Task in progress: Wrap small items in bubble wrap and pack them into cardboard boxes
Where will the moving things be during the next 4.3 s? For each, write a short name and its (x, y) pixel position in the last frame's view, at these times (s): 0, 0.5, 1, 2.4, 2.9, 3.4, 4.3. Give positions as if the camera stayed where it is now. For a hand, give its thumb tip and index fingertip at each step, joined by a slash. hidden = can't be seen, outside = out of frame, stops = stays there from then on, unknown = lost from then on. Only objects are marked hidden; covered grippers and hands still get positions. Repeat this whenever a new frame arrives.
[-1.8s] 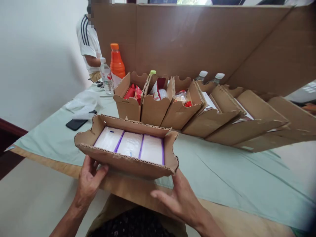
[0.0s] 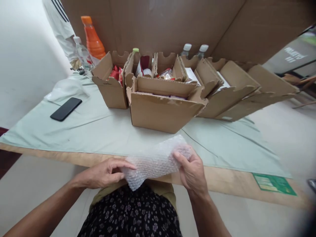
cardboard box with white and purple packs: (165, 107) (165, 107) (165, 107) (165, 107) (165, 107) (165, 107) (143, 103)
bubble wrap sheet: (156, 160) (161, 143) (156, 138) (169, 87) (173, 90) (177, 90) (146, 84)
left hand: (126, 173)/(138, 169) (122, 138)/(128, 134) (140, 153)/(146, 144) (137, 90)/(135, 92) (147, 83)/(145, 79) unknown
right hand: (173, 150)/(173, 146) (182, 150)/(187, 143) (158, 155)/(154, 143) (190, 99)/(192, 98) (198, 94)/(204, 94) (194, 90)/(196, 99) (173, 120)/(175, 107)

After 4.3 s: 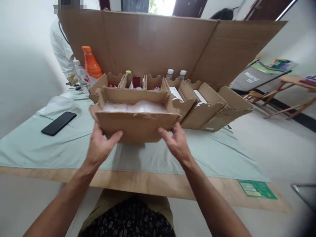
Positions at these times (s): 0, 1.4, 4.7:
cardboard box with white and purple packs: (135, 118) (73, 104) hidden
bubble wrap sheet: (135, 107) (73, 99) hidden
left hand: (122, 134)/(110, 124) (88, 132)/(65, 118) (150, 136)/(151, 132)
right hand: (161, 133)/(162, 122) (96, 136)/(93, 136) (230, 94)/(236, 97)

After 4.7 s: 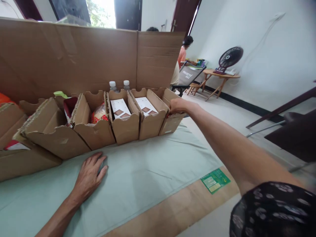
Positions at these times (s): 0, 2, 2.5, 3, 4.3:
bundle of bubble wrap pieces: hidden (105, 189) (106, 210) (113, 202) (95, 201)
rolled bubble wrap piece: hidden (149, 105) (104, 185) (111, 181) hidden
rolled bubble wrap piece: hidden hidden hidden (117, 116) (94, 174)
left hand: (104, 165)/(106, 157) (94, 181)/(98, 178) (98, 192)/(104, 163) (102, 188)/(108, 172) (86, 184)/(87, 174)
right hand: (166, 95)/(171, 97) (146, 91)/(151, 99) unknown

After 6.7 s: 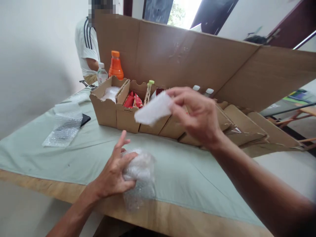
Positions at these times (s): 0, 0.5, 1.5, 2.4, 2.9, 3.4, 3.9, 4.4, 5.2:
bubble wrap sheet: (111, 93) (111, 93) (148, 147) (75, 128) (90, 126) (90, 126) (90, 126) (90, 126) hidden
bundle of bubble wrap pieces: (140, 176) (127, 167) (91, 176) (74, 136) (69, 124) (72, 127) (71, 129) (65, 129) (65, 129)
rolled bubble wrap piece: (154, 109) (126, 149) hidden hidden hidden hidden hidden hidden hidden
left hand: (129, 175)/(138, 158) (122, 159)/(124, 146) (89, 166)/(92, 147) unknown
right hand: (166, 104)/(161, 109) (120, 89)/(118, 90) (159, 144)/(158, 141) (91, 142)/(88, 132) (100, 141)/(98, 132) (89, 151)/(88, 144) (85, 157)/(85, 144) (88, 150)/(88, 139) (105, 155)/(105, 151)

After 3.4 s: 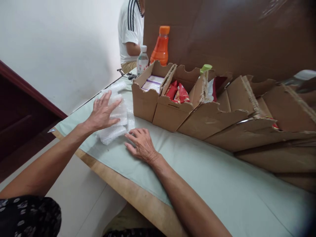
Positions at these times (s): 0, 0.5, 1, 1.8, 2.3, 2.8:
left hand: (121, 120)/(120, 100) (120, 123)/(118, 104) (115, 134)/(119, 121) (123, 177)/(132, 160) (203, 199)/(204, 180) (203, 202)/(204, 182)
right hand: (125, 144)/(124, 136) (121, 149)/(122, 136) (124, 142)/(124, 131) (139, 151)/(138, 147) outside outside

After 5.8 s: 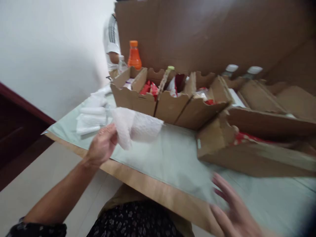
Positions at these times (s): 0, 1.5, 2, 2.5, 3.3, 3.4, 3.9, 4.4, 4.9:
bubble wrap sheet: (136, 126) (193, 176) (200, 182) (198, 180) (159, 159) (160, 159) (163, 152) (164, 151) (165, 156)
left hand: (120, 123)/(125, 127) (176, 173)/(186, 156) (174, 181)/(179, 165) (167, 164)/(171, 150) (150, 174)/(145, 158) (149, 175)/(148, 163) (145, 176)/(152, 164) (151, 159)/(149, 164) (151, 170)/(157, 167)
right hand: (206, 202)/(210, 179) (205, 181)/(208, 166) (230, 203)/(240, 183) (241, 200)/(237, 189) (174, 141)/(169, 127) (172, 167)/(166, 148) (163, 173)/(158, 161) (167, 182)/(162, 171) (165, 173)/(159, 169)

